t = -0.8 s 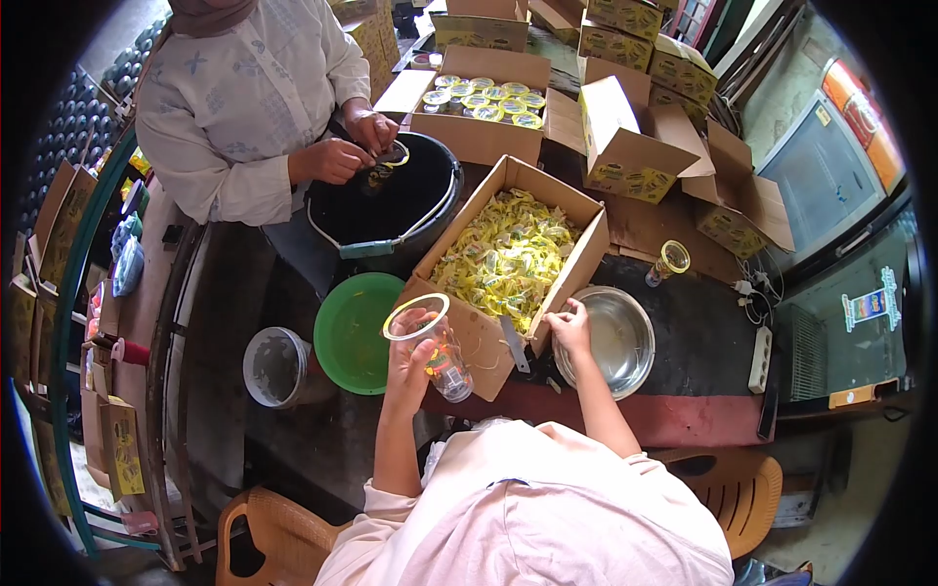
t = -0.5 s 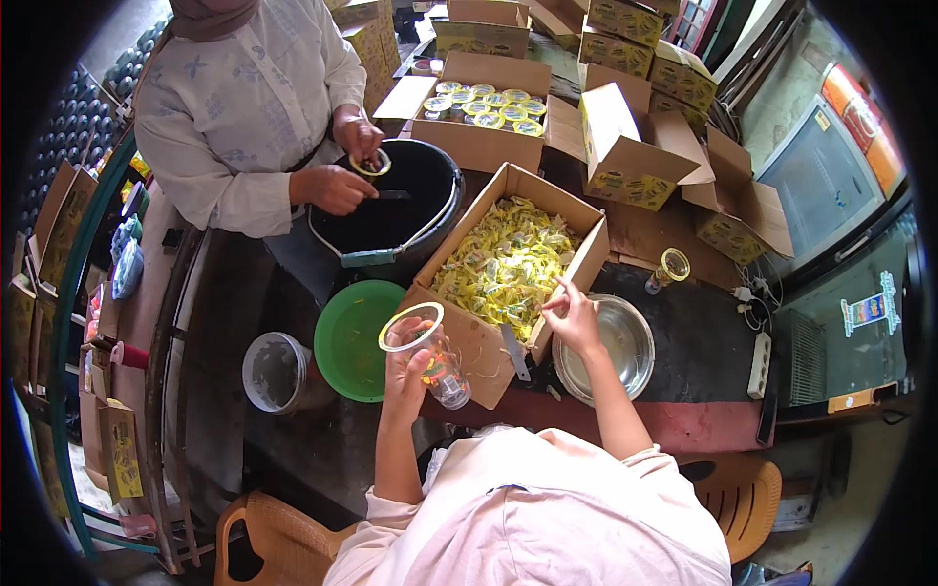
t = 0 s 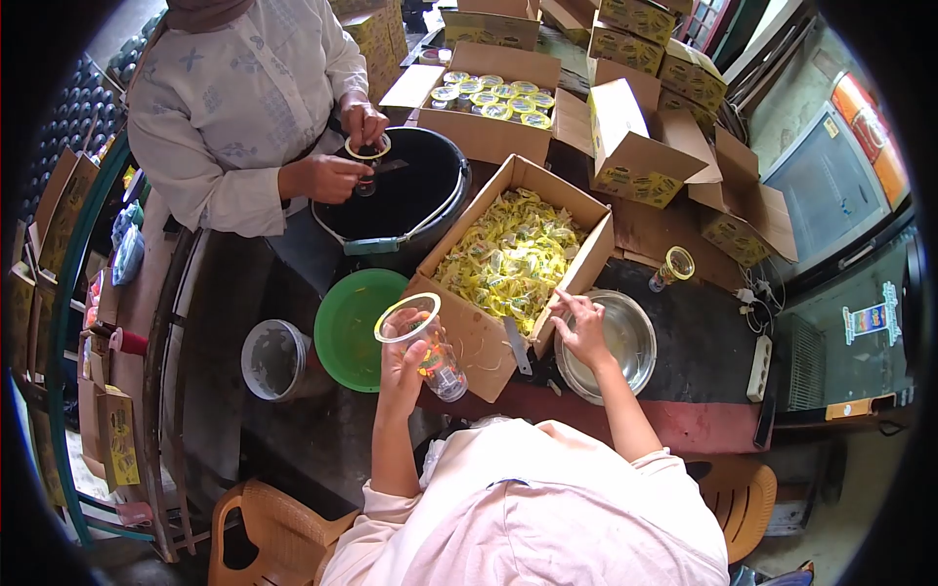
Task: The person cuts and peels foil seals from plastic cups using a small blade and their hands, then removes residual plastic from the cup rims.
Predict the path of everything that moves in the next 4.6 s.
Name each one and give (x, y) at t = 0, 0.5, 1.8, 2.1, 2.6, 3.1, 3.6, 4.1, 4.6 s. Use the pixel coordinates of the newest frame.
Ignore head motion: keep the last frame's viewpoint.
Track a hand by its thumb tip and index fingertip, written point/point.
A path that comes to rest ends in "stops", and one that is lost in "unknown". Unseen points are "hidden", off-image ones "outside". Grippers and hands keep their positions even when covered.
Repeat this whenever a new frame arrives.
clear plastic cup with yellow rim: (425, 349) (430, 357) (423, 373) (422, 372) (423, 376) (430, 371) (418, 371) (417, 360) (425, 339)
left hand: (423, 340)/(415, 310) (427, 349)/(418, 318) (416, 363)/(409, 332) (414, 364)/(409, 332) (416, 366)/(412, 333) (424, 362)/(419, 332) (412, 360)/(407, 329) (410, 350)/(407, 320) (421, 327)/(413, 299)
right hand: (556, 321)/(557, 290) (538, 300)/(543, 256) (564, 327)/(546, 282) (562, 327)/(545, 282) (561, 333)/(538, 289) (545, 308)/(550, 266) (536, 291)/(543, 248) (543, 312)/(532, 272) (544, 290)/(526, 264)

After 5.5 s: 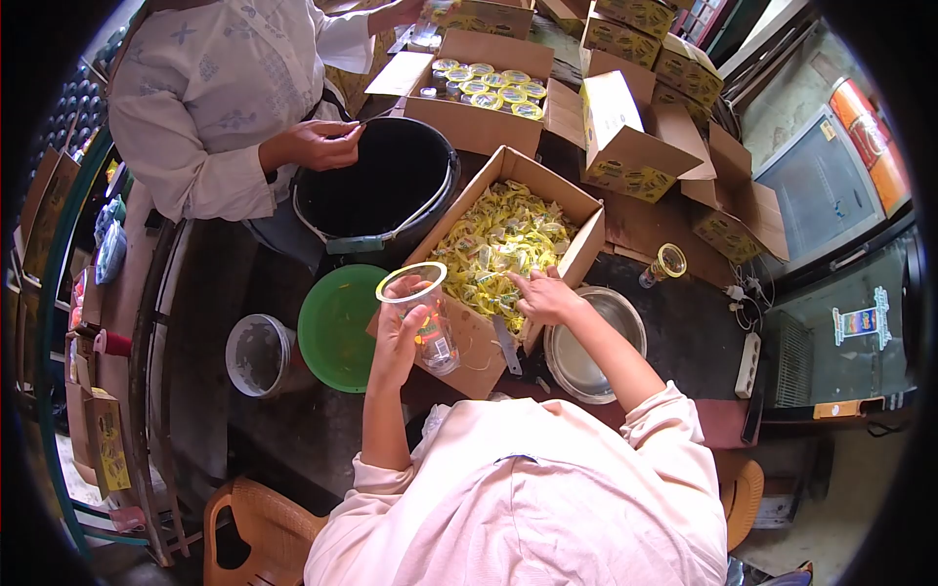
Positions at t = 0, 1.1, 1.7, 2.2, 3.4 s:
clear plastic cup with yellow rim: (424, 318) (418, 306) (296, 380) (203, 368) (192, 364)
left hand: (420, 305)/(413, 278) (407, 308)/(411, 256) (324, 410)/(279, 358) (185, 362)/(206, 356) (176, 351)/(195, 356)
right hand: (522, 303)/(514, 272) (521, 293)/(519, 250) (492, 294)/(506, 242) (478, 302)/(483, 267) (476, 321)/(484, 287)

